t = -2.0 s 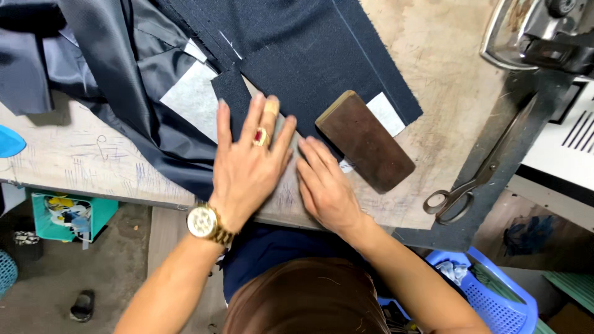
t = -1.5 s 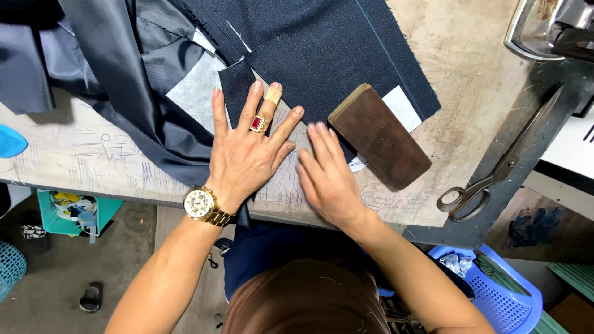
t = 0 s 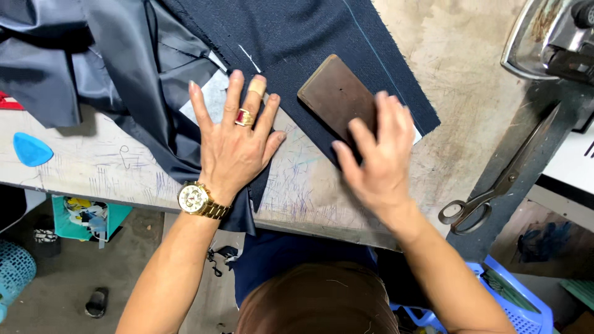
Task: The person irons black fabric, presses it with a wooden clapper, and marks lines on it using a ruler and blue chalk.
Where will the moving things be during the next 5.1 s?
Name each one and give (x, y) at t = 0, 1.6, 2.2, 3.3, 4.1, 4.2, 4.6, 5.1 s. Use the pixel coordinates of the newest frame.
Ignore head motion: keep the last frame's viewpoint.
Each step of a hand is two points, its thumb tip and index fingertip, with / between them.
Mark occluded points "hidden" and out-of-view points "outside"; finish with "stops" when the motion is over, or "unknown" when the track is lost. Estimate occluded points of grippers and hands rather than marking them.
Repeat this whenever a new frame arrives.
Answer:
brown wooden clapper: (345, 106) (340, 87) stops
steam iron: (552, 42) (582, 50) (373, 218) (328, 165) (379, 223) (370, 208) (406, 227) (421, 226)
black jacket panel with satin lining: (232, 74) (228, 42) stops
left hand: (284, 133)/(278, 99) (327, 193)/(338, 177) (257, 147)/(277, 135) (237, 157)/(253, 158) (234, 153)/(253, 159) (234, 152)/(253, 158) (233, 151)/(253, 158) (230, 146)/(253, 156)
right hand: (336, 143)/(351, 127) outside (364, 222)/(381, 225) (291, 170)/(323, 163) (357, 236)/(386, 230) (351, 224)/(380, 219) (411, 230)/(423, 225) (422, 229)/(430, 233)

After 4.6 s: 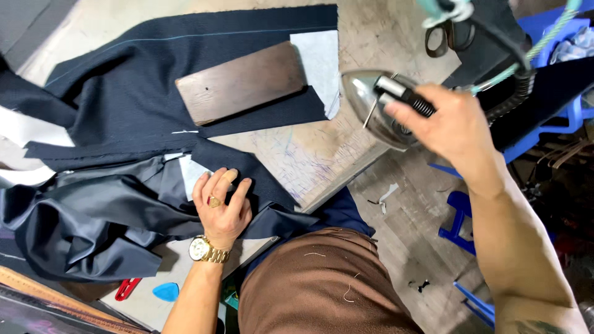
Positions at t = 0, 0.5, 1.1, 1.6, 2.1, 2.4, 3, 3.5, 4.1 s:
steam iron: (385, 107) (398, 92) (265, 133) (252, 130) (252, 130) (258, 128) (271, 124) (296, 120) (331, 116)
left hand: (234, 191)/(249, 181) (229, 190)/(248, 180) (238, 184)/(245, 173) (235, 188)/(248, 177) (235, 189)/(248, 178) (236, 188)/(248, 177) (199, 171)/(210, 157) (204, 95)/(201, 71) (241, 116)/(220, 50)
right hand: (391, 104)/(404, 87) (403, 91)/(420, 84) (251, 167)/(281, 144) (237, 166)/(268, 139) (239, 167)/(272, 144) (238, 166)/(271, 142) (250, 164)/(277, 138) (280, 161)/(304, 137) (325, 153)/(350, 137)

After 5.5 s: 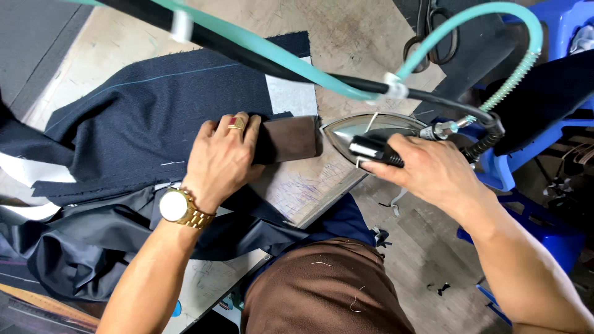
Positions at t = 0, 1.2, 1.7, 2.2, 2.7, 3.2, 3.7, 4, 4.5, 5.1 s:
brown wooden clapper: (269, 142) (271, 142) (194, 39) (165, 36) stops
steam iron: (376, 141) outside outside outside stops
black jacket panel with satin lining: (148, 178) (148, 178) (148, 178) (148, 178) (133, 195) (136, 193) (137, 201) (132, 210) (122, 213) (111, 243)
left hand: (256, 169)/(255, 118) (253, 141)/(253, 114) (199, 78)/(162, 16) (135, 207)/(137, 198) (232, 206)/(239, 197) (219, 210)/(219, 203) (218, 266)/(219, 263) (205, 252)/(201, 241) (143, 284)/(133, 281) (254, 311)/(257, 305)
right hand: (369, 166)/(393, 159) outside unknown

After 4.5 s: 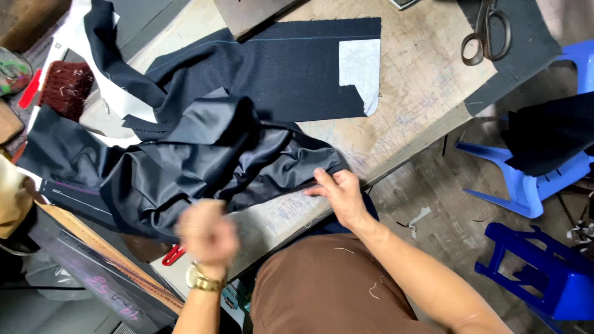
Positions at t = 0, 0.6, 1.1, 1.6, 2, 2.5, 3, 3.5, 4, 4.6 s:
brown wooden clapper: (255, 13) (255, 13) outside outside stops
black jacket panel with satin lining: (209, 139) (214, 146) (234, 135) (241, 120) (236, 123) (220, 121) (228, 119) (231, 100) stops
left hand: (208, 213)/(203, 206) (309, 249)/(311, 246) (228, 44)/(244, 26) (204, 63)/(202, 56) (194, 106)/(186, 87) (281, 137)/(264, 107) (302, 149)/(300, 121) (267, 140)/(263, 119) (259, 127)/(249, 108) (299, 136)/(297, 112)
right hand: (319, 172)/(317, 173) (337, 133)/(358, 145) (344, 149)/(354, 144) (350, 145)/(357, 133) (344, 154)/(358, 141) (348, 168)/(361, 153) (345, 199)/(357, 185) (346, 165)/(350, 156) (346, 143)/(358, 130) (329, 124)/(339, 109)

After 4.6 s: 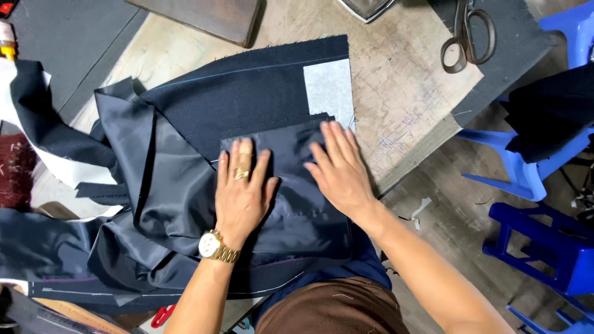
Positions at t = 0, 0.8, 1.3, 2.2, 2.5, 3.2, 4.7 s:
black jacket panel with satin lining: (195, 176) (234, 180) (224, 184) (208, 177) stops
left hand: (274, 176)/(268, 151) (244, 83)/(264, 66) (213, 126)/(225, 113) (293, 163)/(292, 143) (288, 163)/(284, 142) (292, 158)/(292, 137) (273, 164)/(267, 145)
right hand: (306, 161)/(313, 142) (339, 213)/(345, 202) (339, 212)/(344, 202) (313, 158)/(310, 150) (312, 154)/(311, 139) (347, 196)/(350, 179) (322, 148)/(325, 140)

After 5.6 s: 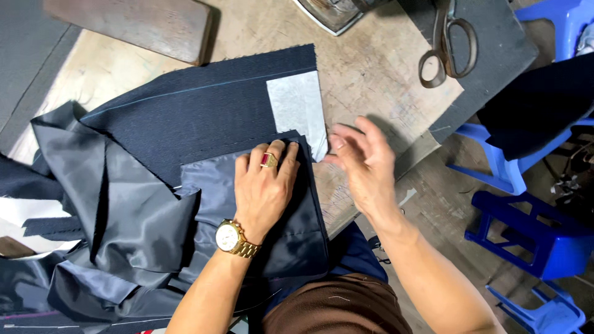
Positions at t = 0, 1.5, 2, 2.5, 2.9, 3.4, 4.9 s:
left hand: (296, 161)/(295, 145) (293, 157)/(293, 149) (294, 152)/(291, 148) (294, 152)/(292, 146) (292, 153)/(286, 126) (292, 153)/(285, 119) (292, 154)/(283, 106)
right hand: (337, 144)/(357, 118) (302, 158)/(300, 150) (314, 149)/(307, 138) (298, 157)/(298, 143) (295, 142)/(289, 124) (287, 133)/(283, 100) unknown

